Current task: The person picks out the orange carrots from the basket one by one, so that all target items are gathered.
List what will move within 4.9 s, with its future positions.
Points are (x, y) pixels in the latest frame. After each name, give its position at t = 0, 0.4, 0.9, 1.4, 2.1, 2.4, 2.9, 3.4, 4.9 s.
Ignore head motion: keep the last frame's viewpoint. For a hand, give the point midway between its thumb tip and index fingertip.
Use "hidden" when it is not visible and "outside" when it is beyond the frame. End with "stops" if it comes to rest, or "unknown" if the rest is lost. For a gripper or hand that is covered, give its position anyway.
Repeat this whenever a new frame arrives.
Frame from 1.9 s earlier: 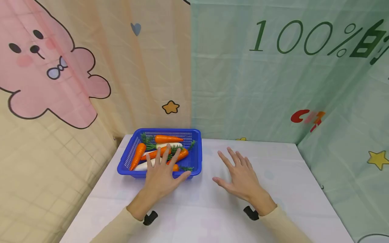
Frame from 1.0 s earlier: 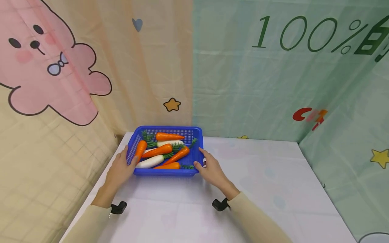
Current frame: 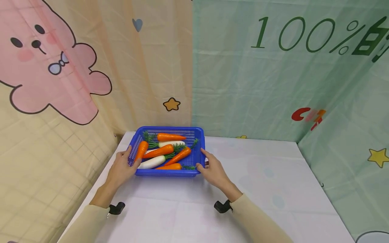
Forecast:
blue plastic basket: (167, 152) (172, 153) (174, 155) (178, 158) (182, 161) stops
orange carrot: (161, 151) (164, 153) (166, 155) (170, 157) (175, 161) (175, 161) (175, 161) (175, 161) (180, 156)
orange carrot: (180, 156) (184, 158) (186, 160) (190, 163) (195, 166) stops
orange carrot: (171, 167) (174, 169) (176, 172) (180, 175) (185, 179) stops
orange carrot: (170, 138) (173, 139) (176, 141) (180, 143) (184, 146) stops
left hand: (132, 153) (136, 155) (140, 157) (144, 160) (148, 163) (150, 161) (153, 155) stops
right hand: (198, 157) (201, 161) (204, 164) (209, 167) (215, 172) (214, 169) (202, 155) (182, 154) (182, 157)

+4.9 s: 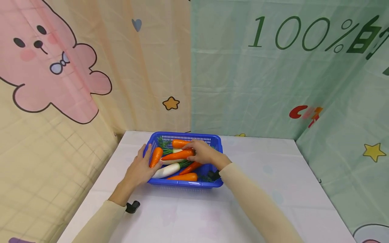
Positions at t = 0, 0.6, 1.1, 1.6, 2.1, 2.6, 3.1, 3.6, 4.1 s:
orange carrot: (181, 155) (197, 141) (217, 139) (232, 146) (235, 154) (233, 156) (232, 158) (234, 158) (232, 154)
right hand: (183, 155) (201, 144) (220, 143) (233, 150) (236, 157) (235, 160) (233, 161) (237, 161) (236, 154)

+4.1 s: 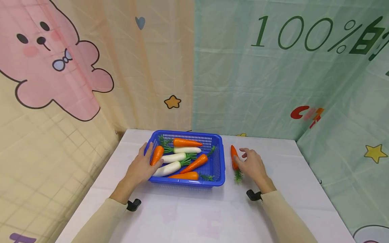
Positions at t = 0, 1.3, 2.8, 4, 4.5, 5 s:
orange carrot: (196, 163) (194, 165) (192, 166) (202, 148) (214, 145) (226, 146)
right hand: (237, 154) (194, 156) (195, 166) (204, 152) (216, 149) (227, 150)

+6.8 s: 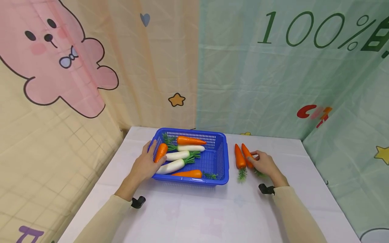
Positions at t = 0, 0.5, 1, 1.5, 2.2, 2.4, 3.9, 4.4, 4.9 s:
right hand: (249, 157) (248, 158) (250, 158) (250, 160) (239, 147) (227, 145) (188, 175) (189, 174) (193, 170)

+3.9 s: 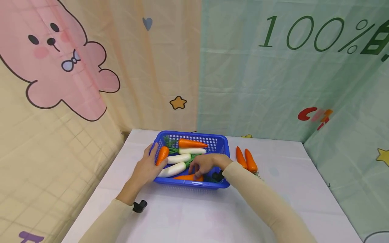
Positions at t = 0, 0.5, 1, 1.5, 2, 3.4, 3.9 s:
orange carrot: (190, 178) (189, 177) (193, 173) (199, 168) (205, 155) (242, 147) (254, 152)
right hand: (190, 178) (191, 177) (194, 173) (200, 167) (208, 157) (244, 149) (256, 154)

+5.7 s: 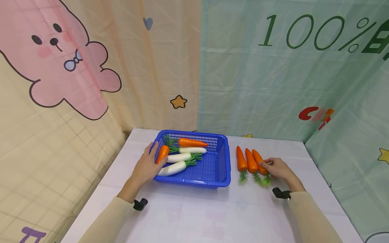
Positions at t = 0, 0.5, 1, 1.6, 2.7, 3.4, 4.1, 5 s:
right hand: (263, 164) (263, 164) (264, 164) (260, 157) (220, 141) (196, 142) (181, 145) (182, 148)

